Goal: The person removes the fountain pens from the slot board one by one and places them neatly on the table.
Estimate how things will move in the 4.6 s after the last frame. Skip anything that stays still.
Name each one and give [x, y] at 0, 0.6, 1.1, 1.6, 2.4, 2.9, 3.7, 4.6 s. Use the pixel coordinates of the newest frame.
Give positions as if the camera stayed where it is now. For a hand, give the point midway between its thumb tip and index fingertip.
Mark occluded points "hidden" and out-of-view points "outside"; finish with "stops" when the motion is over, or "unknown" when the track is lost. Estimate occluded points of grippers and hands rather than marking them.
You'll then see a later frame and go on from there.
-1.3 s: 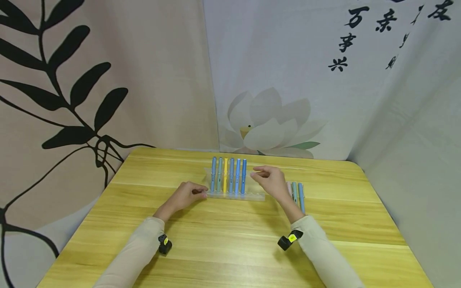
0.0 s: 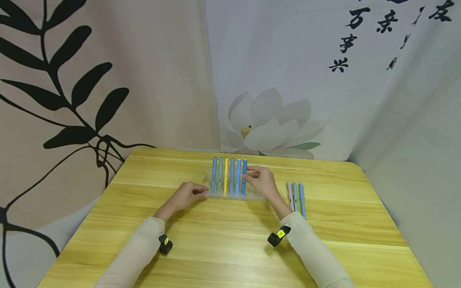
dark blue fountain pen: [244, 177] [245, 176] [249, 171] [257, 173] [276, 177] [292, 181] [308, 192] [309, 200]
right hand: [240, 172] [240, 170] [244, 166] [252, 166] [272, 168] [288, 172] [304, 182] [304, 190]

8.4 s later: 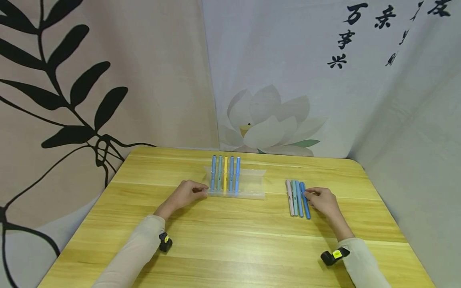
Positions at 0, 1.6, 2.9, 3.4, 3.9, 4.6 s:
right hand: [300, 191] [272, 173] [243, 168] [237, 168] [234, 169] [233, 169]

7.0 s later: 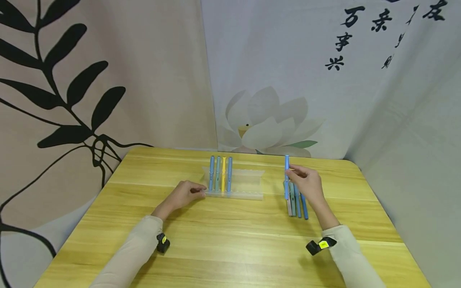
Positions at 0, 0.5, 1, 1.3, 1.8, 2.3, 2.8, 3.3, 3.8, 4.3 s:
light blue fountain pen: [287, 178] [296, 181] [307, 187] [310, 191] [311, 196] [312, 200] [308, 201] stops
right hand: [283, 168] [293, 171] [304, 177] [306, 181] [307, 186] [305, 190] [304, 191] [305, 189] [299, 177] [284, 171]

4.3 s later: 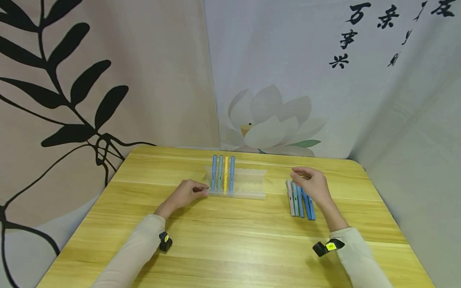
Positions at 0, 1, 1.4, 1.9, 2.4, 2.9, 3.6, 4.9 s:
gray-blue fountain pen: [232, 174] [232, 174] [232, 174] [232, 174] [232, 174] [231, 175] [231, 174] [250, 172]
right hand: [287, 171] [249, 166] [239, 167] [233, 168] [228, 168] [227, 169] [227, 168] [245, 164]

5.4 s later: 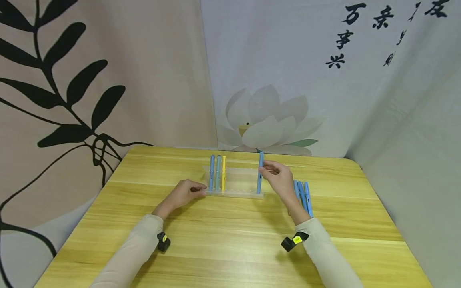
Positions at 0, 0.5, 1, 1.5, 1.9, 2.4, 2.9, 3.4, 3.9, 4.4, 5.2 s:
gray-blue fountain pen: [260, 173] [276, 173] [292, 177] [306, 184] [313, 189] [316, 195] [314, 198] [314, 199] stops
right hand: [256, 165] [272, 165] [289, 168] [302, 174] [309, 179] [311, 185] [309, 189] [308, 190] [308, 190] [308, 190] [296, 176]

